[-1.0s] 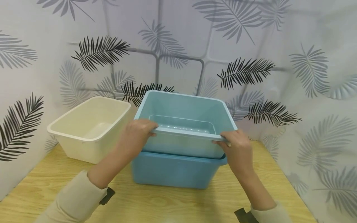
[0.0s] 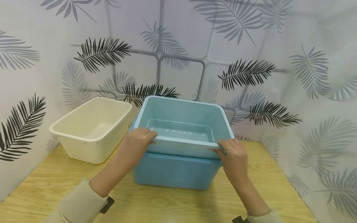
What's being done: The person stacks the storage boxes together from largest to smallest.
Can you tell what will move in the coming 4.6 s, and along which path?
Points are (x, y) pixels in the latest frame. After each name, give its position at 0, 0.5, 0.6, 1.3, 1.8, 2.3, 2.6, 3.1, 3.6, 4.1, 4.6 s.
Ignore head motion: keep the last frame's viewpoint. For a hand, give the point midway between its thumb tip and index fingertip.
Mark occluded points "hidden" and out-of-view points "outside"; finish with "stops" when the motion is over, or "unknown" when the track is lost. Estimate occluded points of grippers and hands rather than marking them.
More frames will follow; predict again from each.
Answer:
light blue storage box: (184, 128) (181, 130) (181, 131) (181, 134) stops
left hand: (159, 138) (159, 141) (159, 142) (158, 144) (157, 145) (157, 149) (157, 150) (157, 149) (146, 144) (130, 144) (114, 143)
right hand: (212, 144) (210, 148) (210, 148) (208, 150) (208, 151) (205, 153) (205, 154) (205, 154) (197, 150) (182, 147) (157, 148)

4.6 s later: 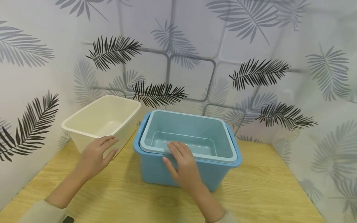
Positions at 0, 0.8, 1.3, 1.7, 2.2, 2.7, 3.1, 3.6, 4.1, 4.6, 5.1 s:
cream white storage box: (102, 125) (102, 125) (102, 125) (102, 127) (100, 130) (97, 133) (97, 135) (96, 135) (94, 136) stops
left hand: (124, 141) (114, 140) (114, 140) (112, 142) (109, 145) (103, 147) (98, 144) (108, 146) (103, 148) (98, 155) (90, 152)
right hand: (167, 148) (126, 159) (123, 152) (119, 152) (113, 153) (111, 154) (115, 153) (117, 150) (116, 148) (117, 145) (115, 147)

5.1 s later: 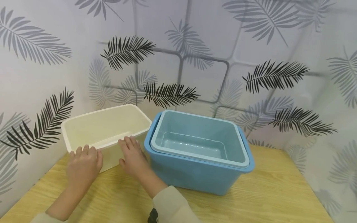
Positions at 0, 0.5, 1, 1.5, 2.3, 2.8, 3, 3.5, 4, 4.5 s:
cream white storage box: (106, 136) (106, 137) (106, 137) (105, 137) (107, 137) (107, 137) (107, 137) (105, 140) (99, 136) (96, 123)
left hand: (103, 150) (95, 148) (99, 145) (95, 145) (94, 143) (96, 142) (94, 143) (90, 146) (80, 141) (75, 127)
right hand: (126, 146) (122, 150) (135, 146) (131, 148) (124, 153) (134, 145) (137, 147) (136, 150) (133, 146) (135, 130)

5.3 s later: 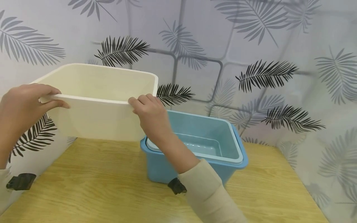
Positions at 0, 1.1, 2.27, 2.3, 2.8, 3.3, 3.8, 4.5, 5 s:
cream white storage box: (98, 102) (145, 100) (185, 105) (186, 105) (199, 110) (201, 117) (199, 122) (197, 125) (196, 127)
left hand: (73, 100) (124, 100) (165, 107) (166, 107) (178, 112) (182, 119) (181, 125) (179, 132) (178, 135)
right hand: (139, 107) (181, 107) (219, 113) (220, 113) (232, 118) (233, 125) (231, 132) (227, 138) (225, 140)

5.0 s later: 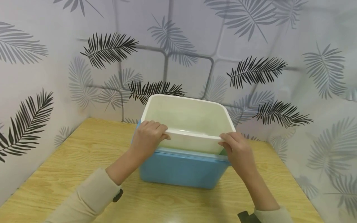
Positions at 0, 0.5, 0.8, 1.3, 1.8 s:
right hand: (217, 137) (217, 140) (216, 142) (215, 144) (214, 145)

